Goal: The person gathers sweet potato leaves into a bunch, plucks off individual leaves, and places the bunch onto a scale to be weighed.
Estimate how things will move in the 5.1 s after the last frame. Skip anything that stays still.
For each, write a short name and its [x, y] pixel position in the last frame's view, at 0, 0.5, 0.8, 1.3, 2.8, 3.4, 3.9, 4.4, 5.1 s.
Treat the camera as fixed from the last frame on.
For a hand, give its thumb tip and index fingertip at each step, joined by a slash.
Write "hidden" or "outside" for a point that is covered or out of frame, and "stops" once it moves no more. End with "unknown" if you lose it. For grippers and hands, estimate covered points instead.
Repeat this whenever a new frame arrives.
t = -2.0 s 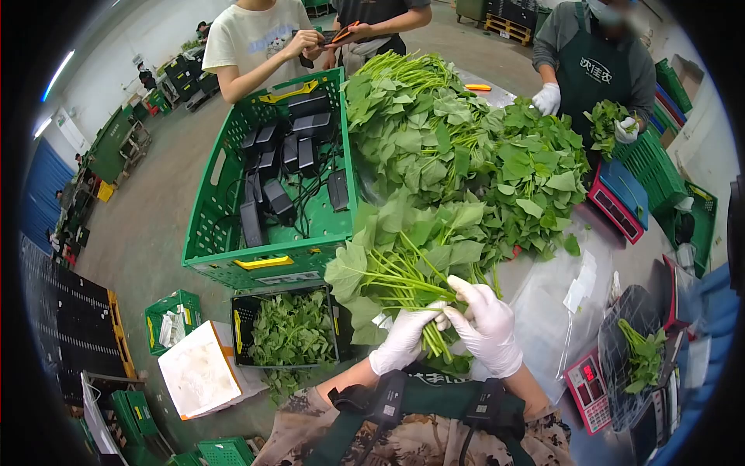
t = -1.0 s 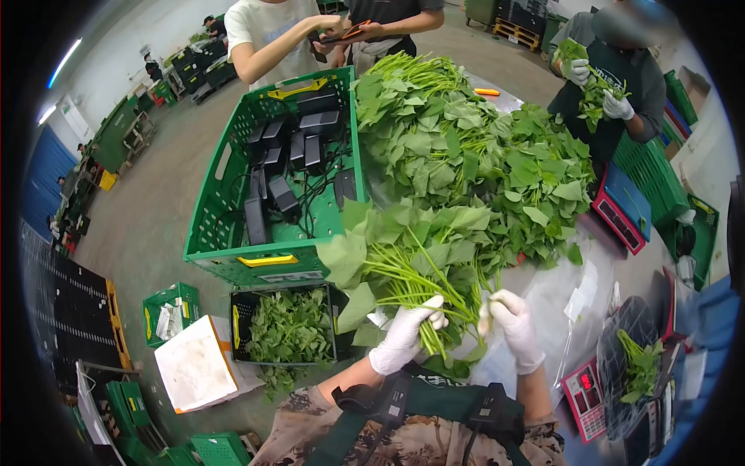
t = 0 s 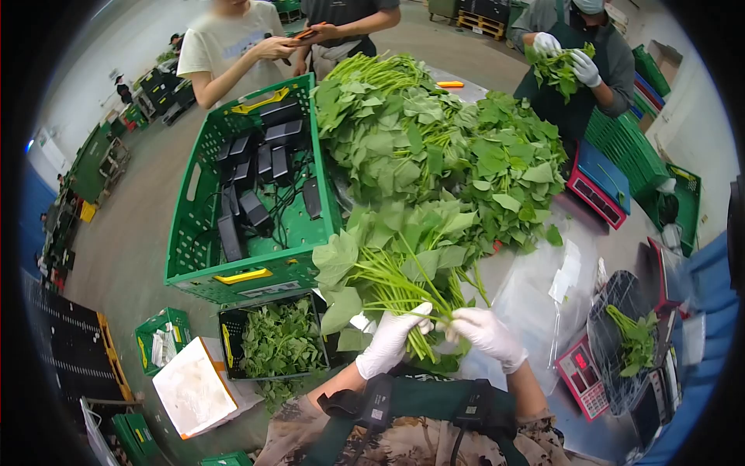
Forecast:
bunch of sweet potato leaves: [390, 274] [402, 265] [388, 264] [410, 279] [380, 293] [389, 275] [389, 271] [436, 270] [346, 282]
left hand: [426, 305]/[424, 310] [438, 309]/[439, 300] [415, 309]/[418, 304] [435, 331]/[439, 330] [410, 335]/[417, 332] [430, 310]/[431, 305] [435, 305]/[437, 296] [467, 329]/[462, 294] [391, 342]/[386, 318]
right hand: [455, 321]/[449, 322] [434, 330]/[437, 326] [479, 285]/[487, 287] [514, 280]/[505, 279] [498, 267]/[492, 267] [514, 282]/[508, 275] [499, 298]/[491, 299] [473, 326]/[461, 328] [472, 299]/[474, 295]

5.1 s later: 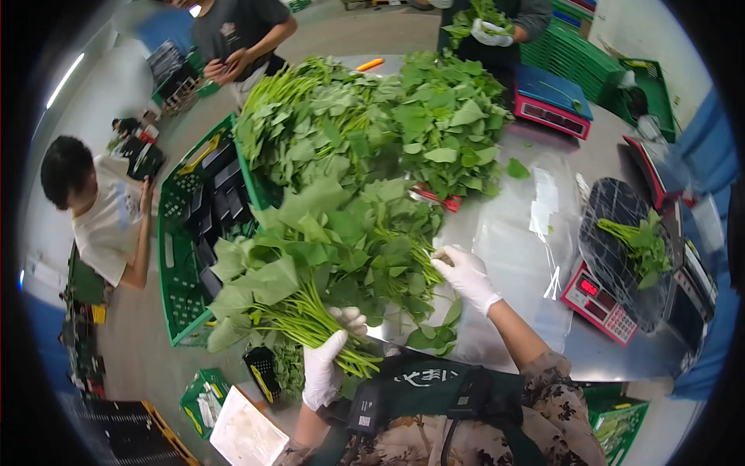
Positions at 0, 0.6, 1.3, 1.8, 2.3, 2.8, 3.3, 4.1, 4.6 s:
bunch of sweet potato leaves: [285, 291] [326, 307] [320, 291] [338, 286] [339, 294] [338, 295] [347, 294] [346, 291] [332, 296]
left hand: [344, 334]/[337, 313] [364, 352]/[373, 337] [371, 323]/[372, 314] [389, 303]/[388, 284] [393, 318]/[390, 299] [395, 319]/[396, 307] [380, 311]/[391, 308] [394, 305]/[398, 297] [384, 309]/[396, 309]
right hand: [436, 265]/[438, 260] [431, 247]/[432, 245] [466, 220]/[453, 222] [393, 303]/[376, 272] [382, 310]/[382, 283] [381, 286]/[378, 275] [402, 318]/[396, 313] [424, 332]/[415, 326] [622, 94]/[620, 90]

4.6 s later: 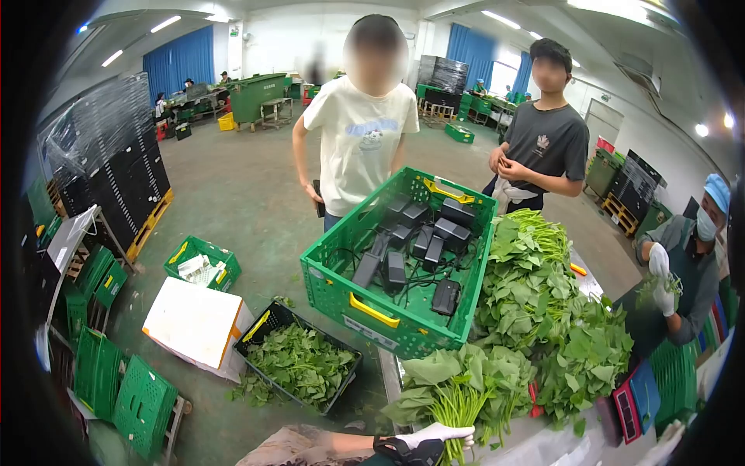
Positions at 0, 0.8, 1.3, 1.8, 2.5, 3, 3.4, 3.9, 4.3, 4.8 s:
bunch of sweet potato leaves: [452, 390] [456, 396] [456, 380] [467, 382] [473, 380] [476, 388] [474, 386] [478, 391] stops
left hand: [471, 430]/[472, 436] [470, 446]/[472, 449] [458, 433]/[463, 425] [472, 432]/[474, 423] [479, 431]/[481, 422] [480, 428]/[485, 419] [480, 431]/[484, 419] [479, 438]/[483, 429] [479, 441]/[482, 435] [479, 435]/[481, 427]
right hand: [675, 425]/[677, 422] [616, 391]/[614, 385] [552, 388]/[549, 386] [528, 412]/[525, 413] [554, 416]/[550, 413] [490, 436]/[499, 429] [474, 442]/[482, 437] [514, 423]/[521, 414] [509, 413]/[518, 398] [496, 425]/[504, 408]

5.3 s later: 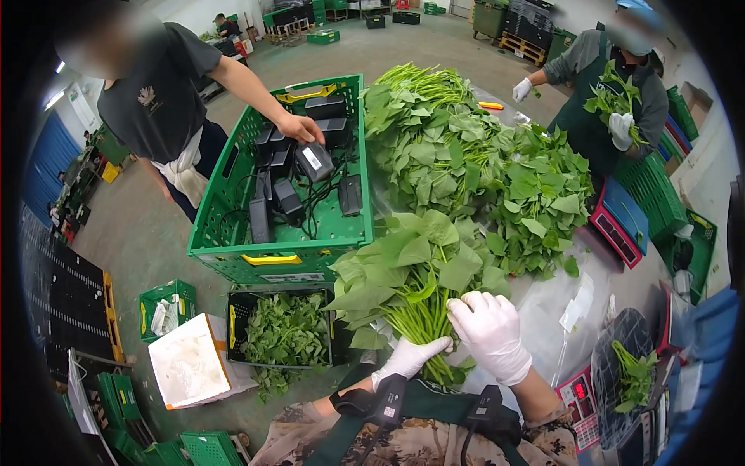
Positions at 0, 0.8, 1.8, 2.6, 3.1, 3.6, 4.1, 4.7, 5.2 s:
bunch of sweet potato leaves: [413, 289] [415, 287] [363, 258] [375, 255] [375, 275] [369, 269] [376, 272] [365, 276] [360, 271]
left hand: [447, 340]/[447, 330] [447, 340]/[447, 337] [414, 311]/[408, 293] [425, 313]/[424, 299] [425, 328]/[423, 305] [413, 329]/[412, 316] [419, 327]/[416, 313] [416, 328]/[415, 308] [404, 328]/[405, 312]
right hand: [459, 319]/[459, 305] [465, 298]/[469, 297] [475, 289]/[480, 286] [467, 310]/[462, 303] [430, 336]/[431, 321] [491, 295]/[500, 300] [504, 289]/[499, 288] [426, 328]/[427, 319] [485, 283]/[485, 283]

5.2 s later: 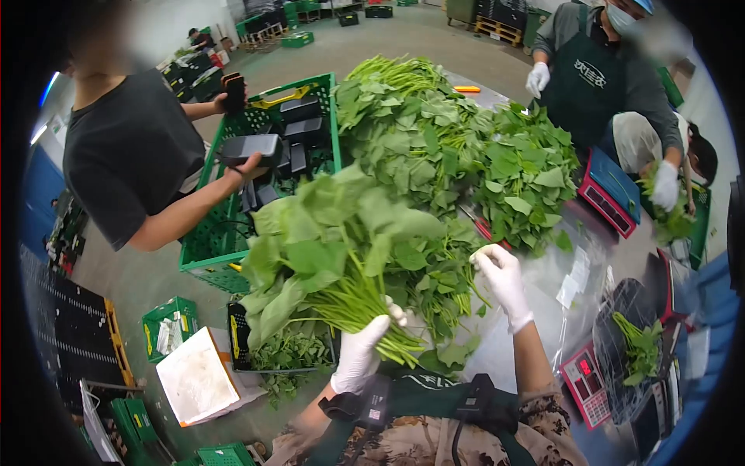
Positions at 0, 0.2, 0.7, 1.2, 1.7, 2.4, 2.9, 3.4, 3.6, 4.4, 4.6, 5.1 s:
bunch of sweet potato leaves: [338, 266] [341, 264] [345, 263] [349, 266] [377, 257] [380, 265] [371, 264] [381, 263] [379, 262] [365, 257] [259, 250] [295, 266]
left hand: [387, 318]/[387, 302] [390, 314]/[389, 299] [393, 312]/[390, 298] [397, 317]/[395, 301] [431, 309]/[431, 295] [430, 315]/[429, 299] [430, 315]/[431, 307] [432, 315]/[427, 298] [430, 315]/[424, 297] [415, 319]/[419, 313] [346, 301]/[346, 288] [349, 303]/[344, 289]
right hand: [470, 266]/[470, 265] [469, 275]/[472, 276] [461, 303]/[474, 299] [495, 274]/[493, 274] [485, 291]/[485, 284] [451, 312]/[451, 295] [440, 293]/[443, 285] [449, 311]/[440, 295] [446, 308]/[438, 292] [516, 250]/[529, 238] [416, 328]/[422, 309] [454, 295]/[458, 294]

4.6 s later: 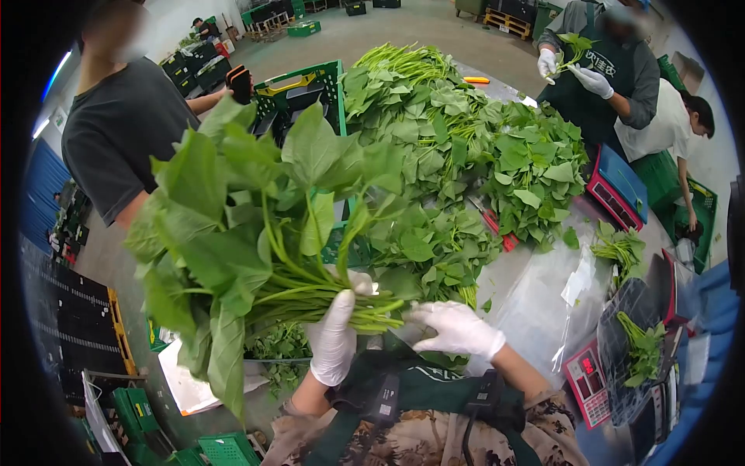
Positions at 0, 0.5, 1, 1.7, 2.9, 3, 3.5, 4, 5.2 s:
bunch of sweet potato leaves: [262, 239] [299, 255] [322, 251] [350, 246] [384, 242] [385, 242] [385, 240] [377, 246] [388, 251]
left hand: [352, 293]/[351, 279] [354, 294]/[349, 280] [379, 297]/[376, 283] [401, 299]/[399, 284] [433, 303]/[434, 288] [434, 303]/[434, 289] [432, 301]/[431, 287] [434, 305]/[435, 293] [436, 310]/[433, 282]
right hand: [422, 321]/[429, 302] [460, 288]/[464, 287] [483, 282]/[491, 291] [501, 264]/[495, 264] [459, 270]/[467, 236] [463, 267]/[471, 239] [453, 323]/[455, 314] [514, 263]/[499, 264] [446, 303]/[464, 310]

